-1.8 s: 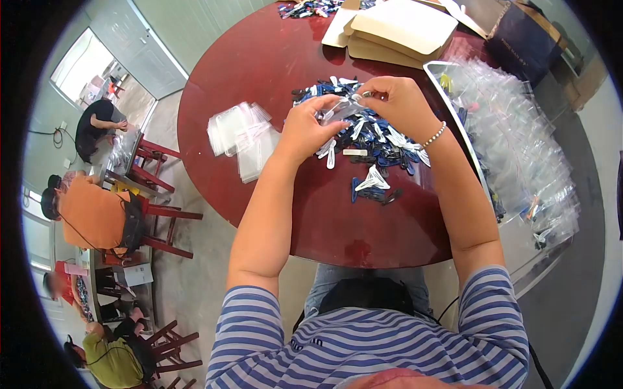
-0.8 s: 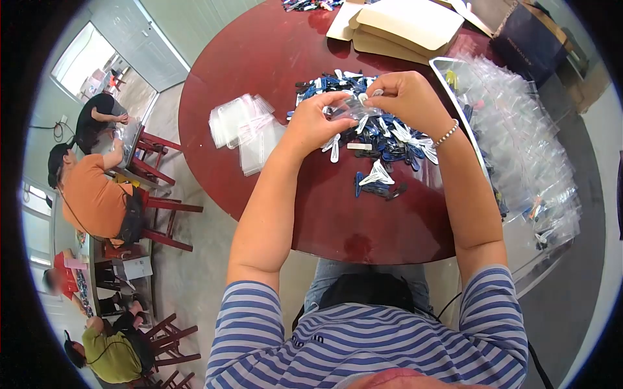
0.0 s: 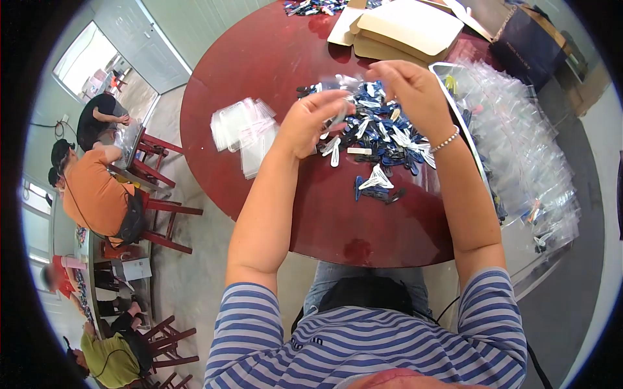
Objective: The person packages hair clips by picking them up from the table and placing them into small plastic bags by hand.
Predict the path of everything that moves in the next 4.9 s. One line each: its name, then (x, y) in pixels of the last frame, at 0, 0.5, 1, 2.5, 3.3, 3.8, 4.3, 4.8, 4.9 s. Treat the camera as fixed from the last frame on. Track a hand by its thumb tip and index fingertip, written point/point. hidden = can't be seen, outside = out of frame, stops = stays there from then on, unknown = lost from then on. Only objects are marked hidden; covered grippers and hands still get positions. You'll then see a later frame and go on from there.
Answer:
small clear plastic bag: (336, 95) (305, 86) (355, 105) (536, 231) stops
few white and dark hair clips: (338, 115) (314, 105) (358, 122) hidden hidden (522, 243) stops
left hand: (346, 111)/(349, 99) (286, 75)/(337, 78) (342, 101)/(368, 112) (321, 89)/(326, 90) (321, 90)/(325, 91) (333, 97)/(334, 99) (339, 101)/(340, 100) stops
right hand: (377, 74)/(368, 75) (369, 88)/(362, 88) (373, 89)/(373, 87) (509, 272)/(520, 257) unknown

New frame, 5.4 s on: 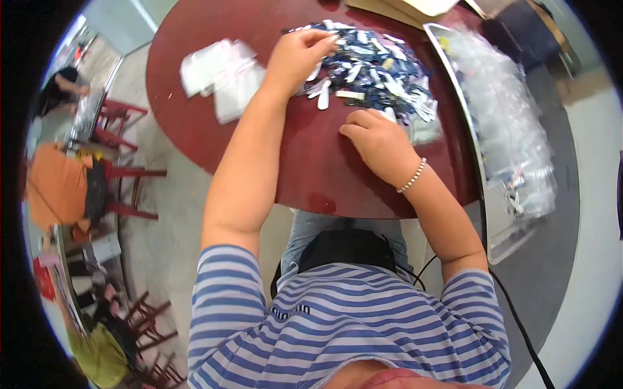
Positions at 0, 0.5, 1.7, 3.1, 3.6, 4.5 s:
pile of blue, white and black hair clips: (368, 70) (368, 70) (368, 70) (362, 69) (353, 57) (338, 65)
left hand: (332, 40)/(332, 41) (330, 42)/(332, 40) (328, 40)/(329, 39) (323, 41)/(319, 39) (357, 65)/(334, 45) (292, 39)/(282, 26)
right hand: (354, 138)/(347, 132) (539, 178)/(540, 174) (543, 203)/(542, 202) (371, 128)/(408, 85) (359, 73)/(371, 47) (392, 51)/(406, 44)

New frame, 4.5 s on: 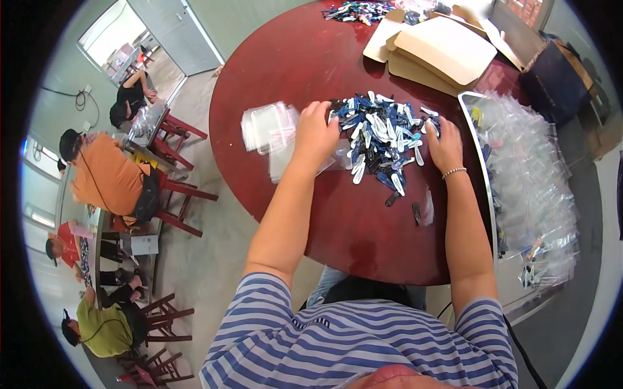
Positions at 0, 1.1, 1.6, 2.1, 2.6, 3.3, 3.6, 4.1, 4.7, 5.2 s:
pile of blue, white and black hair clips: (380, 136) (376, 135) (375, 124) (376, 121) (375, 123) (374, 125) (371, 124) (372, 123) (381, 136) (378, 136)
left hand: (336, 117)/(328, 103) (313, 180)/(298, 140) (388, 144)/(360, 119) (382, 110)/(368, 103) (384, 127)/(368, 114) (378, 120)/(351, 105) (379, 120)/(369, 106) (377, 119)/(372, 101) (360, 112)/(351, 97) (333, 104)/(328, 95)
right hand: (426, 127)/(440, 117) (403, 193)/(408, 136) (384, 165)/(402, 121) (375, 126)/(374, 110) (383, 132)/(380, 118) (388, 118)/(399, 104) (386, 112)/(387, 105) (385, 114)/(382, 106) (411, 111)/(410, 101) (422, 108)/(420, 102)

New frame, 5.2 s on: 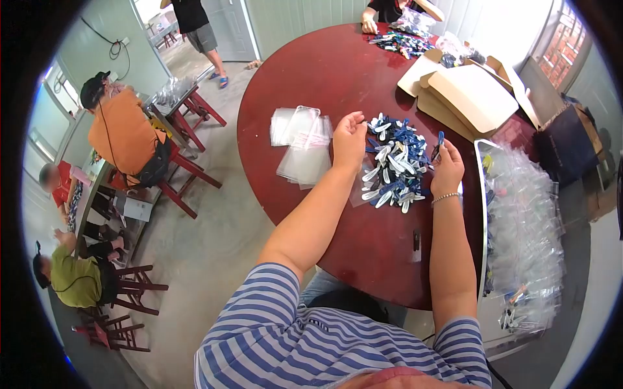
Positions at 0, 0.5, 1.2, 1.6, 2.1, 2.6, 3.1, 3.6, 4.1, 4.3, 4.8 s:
small clear plastic bag: (361, 188) (361, 188) (361, 188) (361, 188) (385, 161) (404, 147) (403, 148) (404, 149) (416, 143) (414, 142) (420, 128)
blue hair clip: hidden hidden hidden hidden (400, 159) (422, 153) (424, 158) (426, 157) hidden hidden hidden
right hand: (441, 145)/(441, 139) (439, 146)/(437, 140) (475, 146)/(440, 130) (437, 139)/(420, 130) (396, 170)/(400, 150) (417, 156)/(422, 148) (416, 151)/(419, 144) (418, 152)/(419, 144) (428, 146)/(430, 146) (428, 145)/(430, 144) (430, 143)/(430, 139)

